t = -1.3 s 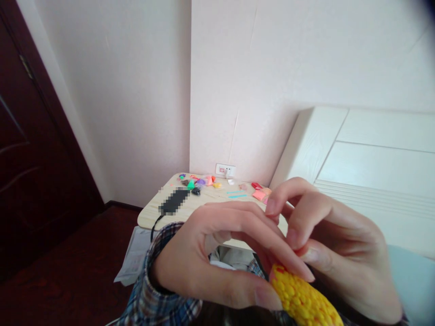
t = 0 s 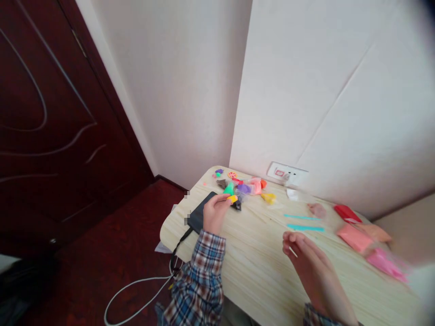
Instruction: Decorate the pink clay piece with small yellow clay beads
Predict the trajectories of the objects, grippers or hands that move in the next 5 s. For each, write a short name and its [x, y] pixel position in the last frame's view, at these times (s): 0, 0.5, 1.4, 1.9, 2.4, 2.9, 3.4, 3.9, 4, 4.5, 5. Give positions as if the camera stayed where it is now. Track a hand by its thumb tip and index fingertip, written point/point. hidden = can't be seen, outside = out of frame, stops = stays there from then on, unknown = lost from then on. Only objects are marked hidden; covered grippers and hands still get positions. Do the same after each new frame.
pink clay piece covered in yellow beads: [232, 198] [264, 207] hidden hidden hidden hidden hidden hidden hidden hidden hidden
left hand: [235, 200]/[231, 197] [263, 205]/[261, 203] unknown
right hand: [294, 239]/[289, 243] [303, 232]/[300, 240] unknown

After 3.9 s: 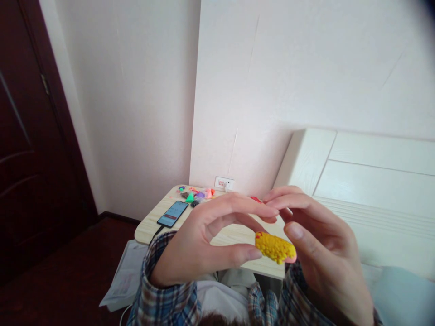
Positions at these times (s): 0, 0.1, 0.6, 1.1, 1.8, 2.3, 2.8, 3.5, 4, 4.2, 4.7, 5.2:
pink clay piece covered in yellow beads: [275, 247] [274, 247] [276, 258] [275, 255] [254, 192] [260, 194] [260, 195] [260, 199] [253, 197] [250, 196] [251, 197] [264, 212]
small bit of yellow clay: hidden hidden hidden hidden hidden hidden [267, 217] [268, 219] [260, 216] [258, 214] [258, 216] [270, 236]
left hand: [269, 260]/[285, 222] [268, 260]/[285, 215] [270, 273]/[291, 213] [261, 266]/[272, 192] [259, 205]/[259, 184] [273, 212]/[265, 183] [274, 214]/[265, 185] [271, 219]/[266, 191] [265, 214]/[258, 188] [263, 212]/[255, 188] [263, 212]/[256, 189] [273, 237]/[271, 206]
right hand: [280, 223]/[268, 216] [272, 219]/[266, 211] [265, 213]/[270, 218] [274, 209]/[277, 214] [264, 212]/[269, 213] [269, 212]/[269, 204] [271, 216]/[270, 200] [268, 216]/[269, 219] [303, 196]/[295, 202] [304, 192]/[295, 200] [299, 196]/[291, 204] [281, 210]/[276, 212]

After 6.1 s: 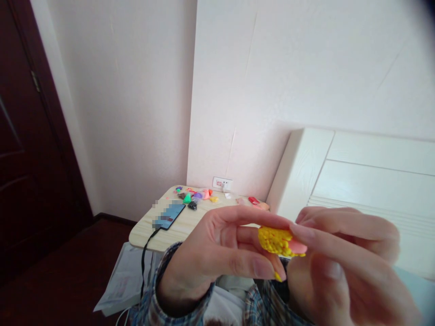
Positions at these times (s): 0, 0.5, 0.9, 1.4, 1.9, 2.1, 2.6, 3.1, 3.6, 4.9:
pink clay piece covered in yellow beads: [281, 242] [267, 218] [256, 210] [254, 206] [249, 201] [248, 201] [246, 200] [254, 207] [265, 220] [268, 228]
small bit of yellow clay: [277, 276] [272, 245] [263, 234] [303, 218] [295, 208] [292, 205] [292, 216] hidden hidden hidden
left hand: [284, 285]/[287, 225] [276, 244]/[272, 206] [266, 230]/[264, 200] [266, 228]/[263, 197] [261, 222]/[252, 195] [262, 221]/[253, 194] [258, 219]/[251, 192] [265, 228]/[260, 198] [277, 246]/[278, 210] [284, 261]/[282, 220]

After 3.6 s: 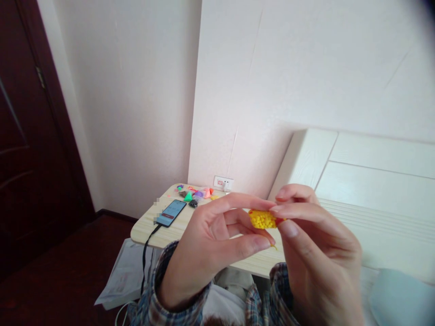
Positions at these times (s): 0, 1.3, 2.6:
left hand: [275, 243]/[278, 209] [282, 258]/[281, 218] [275, 244]/[275, 213]

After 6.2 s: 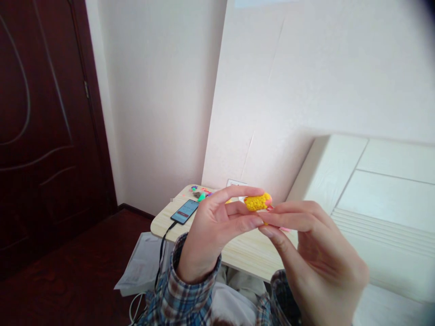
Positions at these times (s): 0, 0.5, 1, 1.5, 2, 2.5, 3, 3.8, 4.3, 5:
pink clay piece covered in yellow beads: [258, 201] [264, 203] [268, 208] [269, 217] [280, 233] [279, 234] [275, 229] [284, 233] [286, 230] [282, 232]
left hand: [270, 220]/[264, 195] [268, 207]/[269, 194] [264, 200]/[269, 200] [264, 200]/[289, 202] [278, 211]/[290, 216] [286, 211]/[290, 227] [293, 212]/[289, 226] [299, 239]/[311, 229] [297, 252]/[288, 212] [295, 224]/[287, 224]
right hand: [259, 224]/[259, 227] [289, 219]/[291, 225] [318, 219]/[304, 238] [297, 221]/[286, 224] [298, 232]/[289, 235] [291, 237]/[286, 239] [277, 234]/[279, 214] [306, 238]/[293, 211] [281, 238]/[283, 223] [286, 245]/[281, 215]

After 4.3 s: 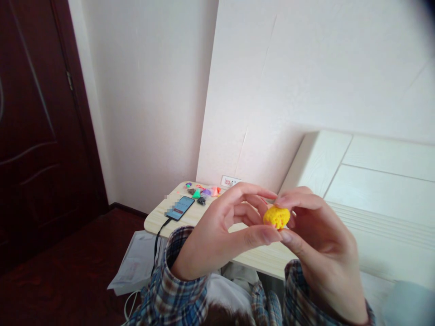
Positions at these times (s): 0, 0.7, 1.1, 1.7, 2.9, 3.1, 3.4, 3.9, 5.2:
pink clay piece covered in yellow beads: [277, 217] [274, 219] [273, 220] [273, 228] [279, 231] [280, 229] [279, 228] [280, 224] [285, 216]
left hand: [287, 236]/[279, 201] [286, 210]/[278, 212] [292, 219]/[280, 229] [289, 235]/[293, 241] [277, 224]/[310, 265] [286, 227]/[312, 264] [307, 233]/[292, 243] [285, 222]/[283, 210] [289, 228]/[292, 225]
right hand: [272, 225]/[275, 211] [277, 231]/[272, 203] [265, 231]/[267, 204] [261, 237]/[264, 209] [273, 240]/[274, 207] [275, 240]/[274, 213] [274, 236]/[278, 209] [270, 234]/[278, 209] [275, 227]/[281, 201]

